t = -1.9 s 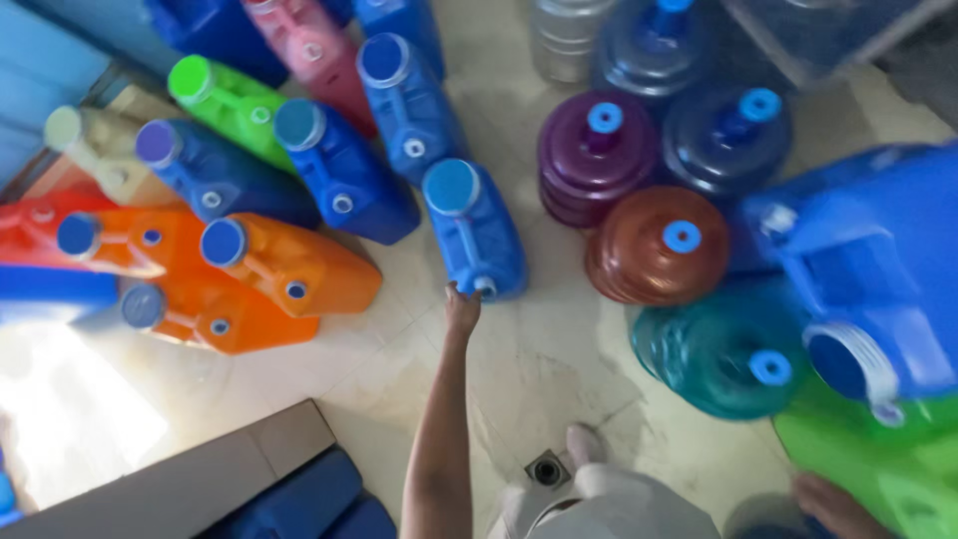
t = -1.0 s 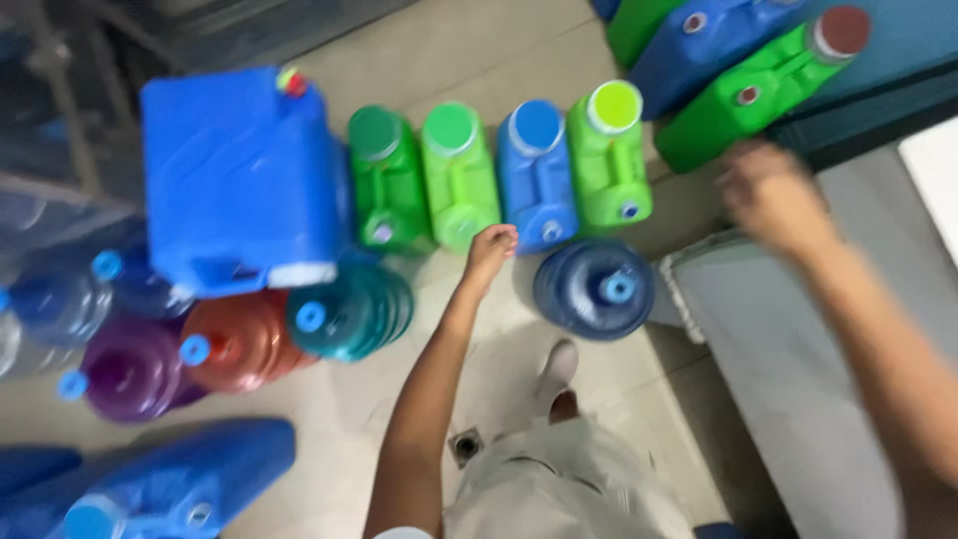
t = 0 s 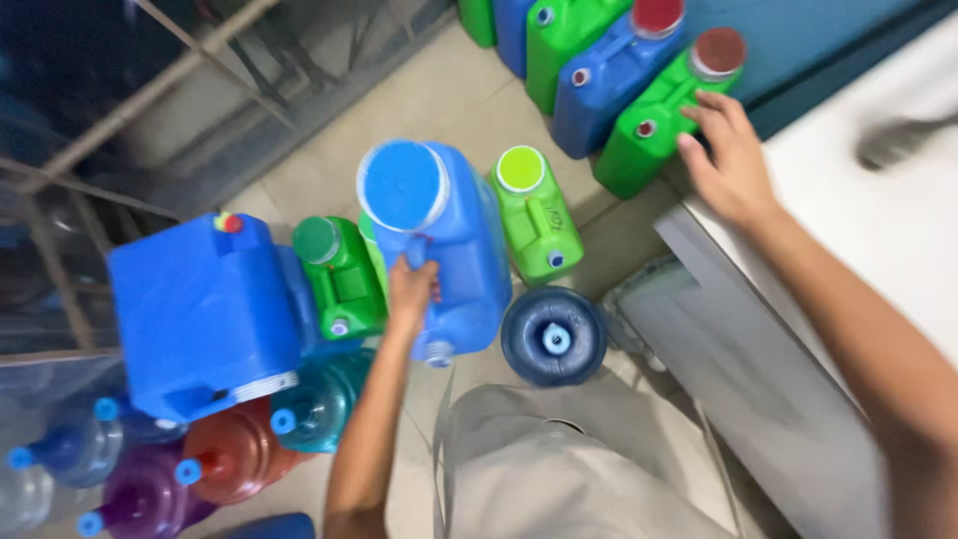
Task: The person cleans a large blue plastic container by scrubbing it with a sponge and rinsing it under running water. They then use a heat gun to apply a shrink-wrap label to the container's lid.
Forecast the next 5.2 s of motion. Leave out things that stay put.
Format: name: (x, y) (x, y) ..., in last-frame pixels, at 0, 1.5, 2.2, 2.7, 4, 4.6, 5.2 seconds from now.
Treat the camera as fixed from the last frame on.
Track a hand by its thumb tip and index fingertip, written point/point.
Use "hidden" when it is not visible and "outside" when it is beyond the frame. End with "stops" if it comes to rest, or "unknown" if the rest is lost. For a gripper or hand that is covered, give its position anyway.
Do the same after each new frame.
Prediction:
blue plastic jerrycan with blue cap: (439, 252) outside outside outside outside outside outside
left hand: (436, 262)/(428, 258) outside outside outside outside outside outside
right hand: (682, 145)/(683, 118) outside outside outside outside outside outside

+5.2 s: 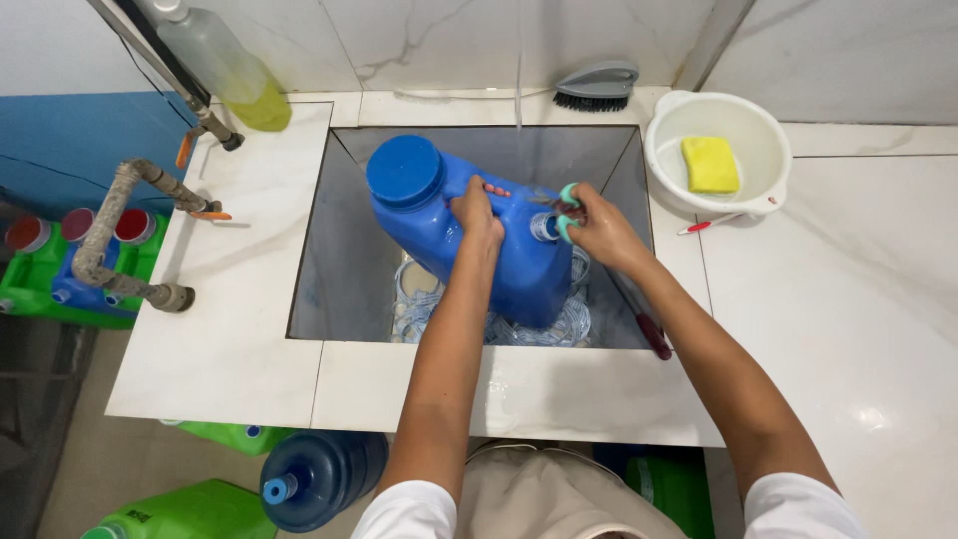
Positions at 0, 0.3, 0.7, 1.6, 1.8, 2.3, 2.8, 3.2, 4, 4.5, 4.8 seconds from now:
blue plastic jerrycan with blue cap: (482, 237) (480, 237) (473, 233) (460, 238) (472, 243) (463, 242) (474, 234) (463, 235) stops
teal-handled scissors: (561, 211) (540, 221) (517, 252) (688, 263) (706, 286) (708, 291) (660, 267) (567, 251) (581, 234) (681, 254) (721, 291)
left hand: (483, 180)/(481, 183) (483, 185)/(482, 189) (480, 193)/(480, 196) (436, 224)/(438, 221) (442, 243)/(447, 230) (448, 201)/(447, 204) (475, 178)/(477, 188) (466, 187)/(471, 195) (478, 194)/(480, 201) (449, 194)/(450, 202) (458, 200)/(458, 204)
right hand: (562, 225)/(569, 197) (550, 234)/(552, 211) (537, 254)/(529, 237) (687, 274)/(690, 251) (709, 282)/(710, 282) (737, 232)/(733, 225) (672, 284)/(661, 263) (568, 252)/(565, 249) (574, 236)/(573, 233) (672, 271)/(681, 265) (721, 196)/(721, 188)

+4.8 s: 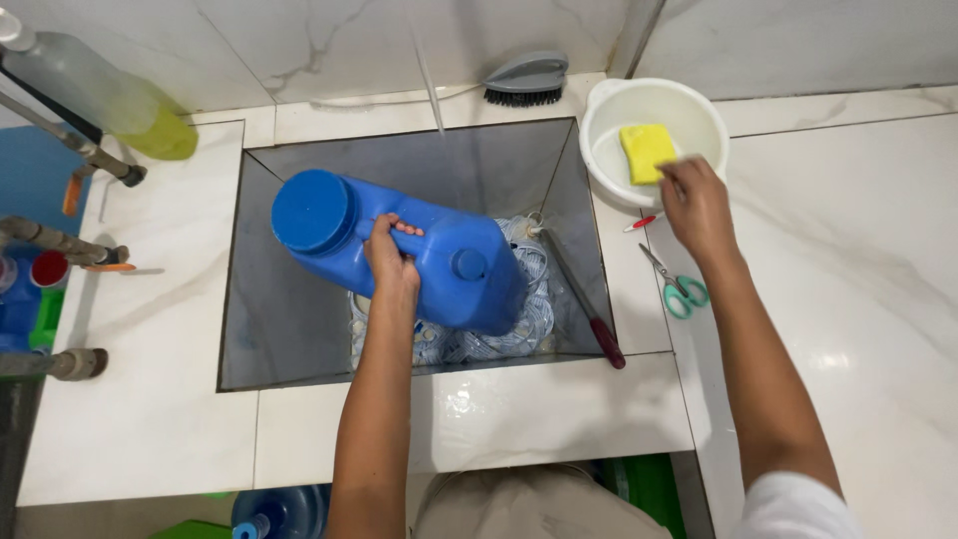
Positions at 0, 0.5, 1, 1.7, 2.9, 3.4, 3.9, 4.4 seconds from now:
blue plastic jerrycan with blue cap: (407, 255) (399, 263) (399, 264) (397, 274) (496, 298) (493, 306) stops
white plastic bowl: (654, 141) (654, 141) (654, 141) (654, 141) (659, 150) (567, 135) (470, 145) (439, 153)
yellow and green sponge: (648, 151) (642, 176) (662, 143) (640, 159) (645, 178) (532, 149) (408, 146) (419, 168)
left hand: (392, 215)/(392, 220) (376, 226)/(377, 230) (382, 229)/(384, 228) (363, 252)/(367, 252) (523, 311)/(512, 287) (184, 114)/(101, 100) (429, 158)/(429, 149) (413, 165)/(391, 121)
right hand: (663, 189)/(662, 180) (632, 144)/(629, 144) (526, 114)/(527, 116) (622, 153)/(639, 125) (610, 145)/(639, 133) (533, 186)/(528, 154) (447, 201)/(442, 159) (458, 191)/(447, 149)

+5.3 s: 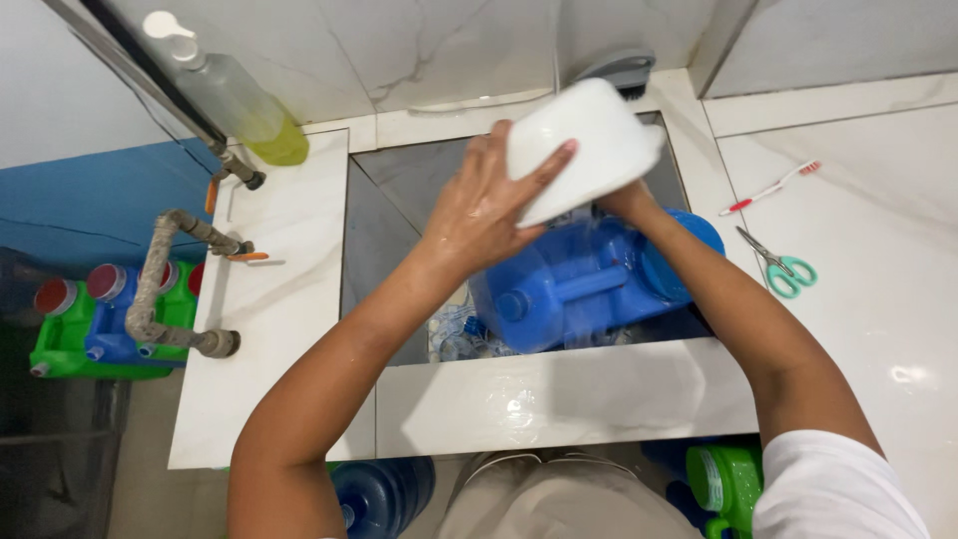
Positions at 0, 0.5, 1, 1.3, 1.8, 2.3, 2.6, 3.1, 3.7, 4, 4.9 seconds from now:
white plastic bowl: (584, 150) (343, 192) (322, 204) (274, 199) (274, 199) (274, 199) (274, 199) (274, 199) (299, 203) (405, 154) (565, 140)
yellow and green sponge: (446, 142) (393, 140) (285, 194) (285, 194) (285, 194) (285, 194) (285, 194) (285, 194) (318, 201) (423, 165) (575, 156)
clear bottle of yellow dish soap: (249, 112) (249, 112) (248, 107) (206, 78) (202, 194) (201, 278) (214, 303) (217, 301) (174, 147) (231, 86) (232, 118)
white soap pump dispenser top: (174, 37) (174, 37) (179, 38) outside (107, 53) (178, 89) (216, 96) (215, 99) (33, 26) (155, 0) (161, 49)
left hand: (531, 228)/(561, 148) (316, 220)/(317, 231) (341, 247)/(355, 244) (289, 186)/(247, 161) (257, 205)/(164, 137) (231, 277)/(204, 227) (243, 293)/(216, 252) (243, 291)/(212, 255) (244, 162)/(133, 139) (288, 94)/(197, 85) (541, 180)/(535, 164)
right hand: (585, 178)/(577, 154) (426, 154)/(412, 125) (261, 114)/(271, 46) (221, 78)/(231, 1) (210, 78)/(239, 93) (256, 99)/(253, 109) (270, 104)/(279, 120) (263, 111)/(275, 126) (364, 244)/(353, 235) (452, 213)/(442, 208) (579, 213)/(571, 199)

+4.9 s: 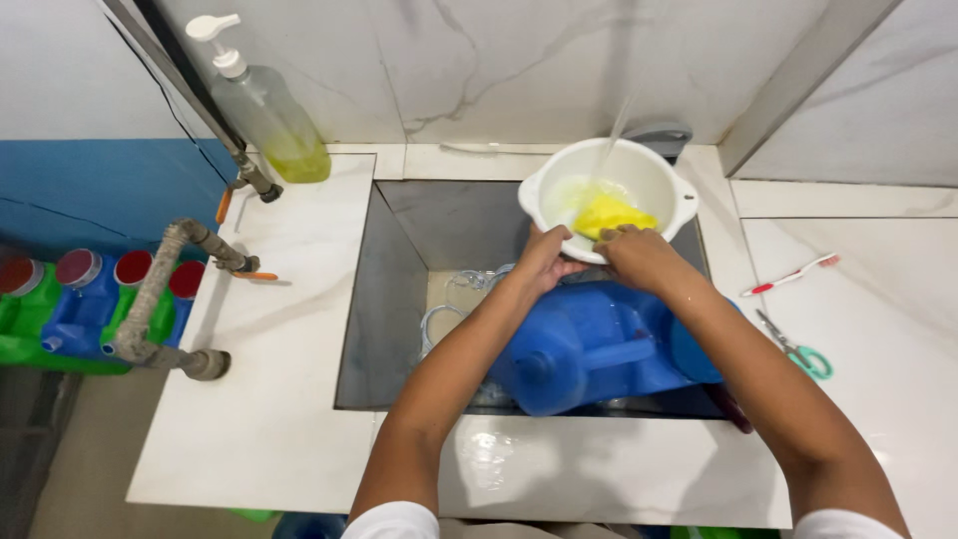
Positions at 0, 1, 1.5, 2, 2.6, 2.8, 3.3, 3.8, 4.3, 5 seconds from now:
white plastic bowl: (606, 199) (588, 213) (589, 215) (583, 219) (587, 218) (583, 217) (573, 212) (581, 216) stops
yellow and green sponge: (614, 216) (547, 200) (571, 224) (595, 182) (551, 212) (557, 208) (559, 214) (584, 169) (543, 208) (563, 193)
left hand: (572, 232)/(564, 213) (563, 245)/(552, 228) (561, 246)/(552, 226) (560, 250)/(548, 230) (561, 248)/(551, 230) (558, 248)/(548, 230) stops
right hand: (606, 269)/(598, 254) (559, 208)/(548, 192) (563, 247)/(546, 219) (571, 176)/(585, 184) (550, 209)/(549, 204) (566, 231)/(539, 215) (565, 222)/(540, 201) (582, 150)/(569, 154) (558, 228)/(542, 213) (571, 194)/(537, 176)

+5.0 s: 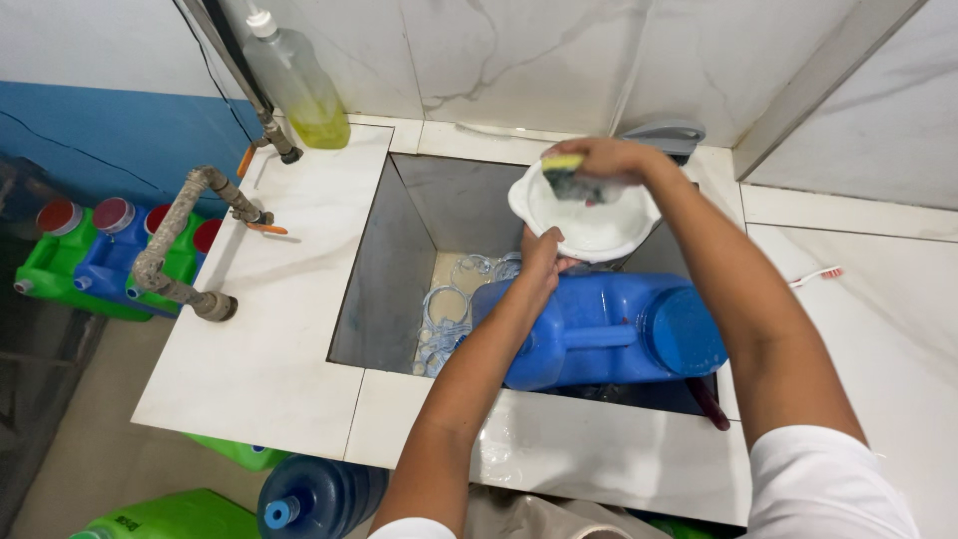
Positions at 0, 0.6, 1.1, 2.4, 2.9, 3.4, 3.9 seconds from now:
yellow and green sponge: (569, 175) (590, 166) (552, 182) (592, 145) (593, 156) (595, 166) (595, 187)
right hand: (580, 180)/(549, 161) (564, 142)/(577, 144) (559, 201)/(548, 185) (592, 142)/(573, 135) (588, 215)/(564, 200) (592, 154)/(568, 163) (576, 182)/(564, 174)

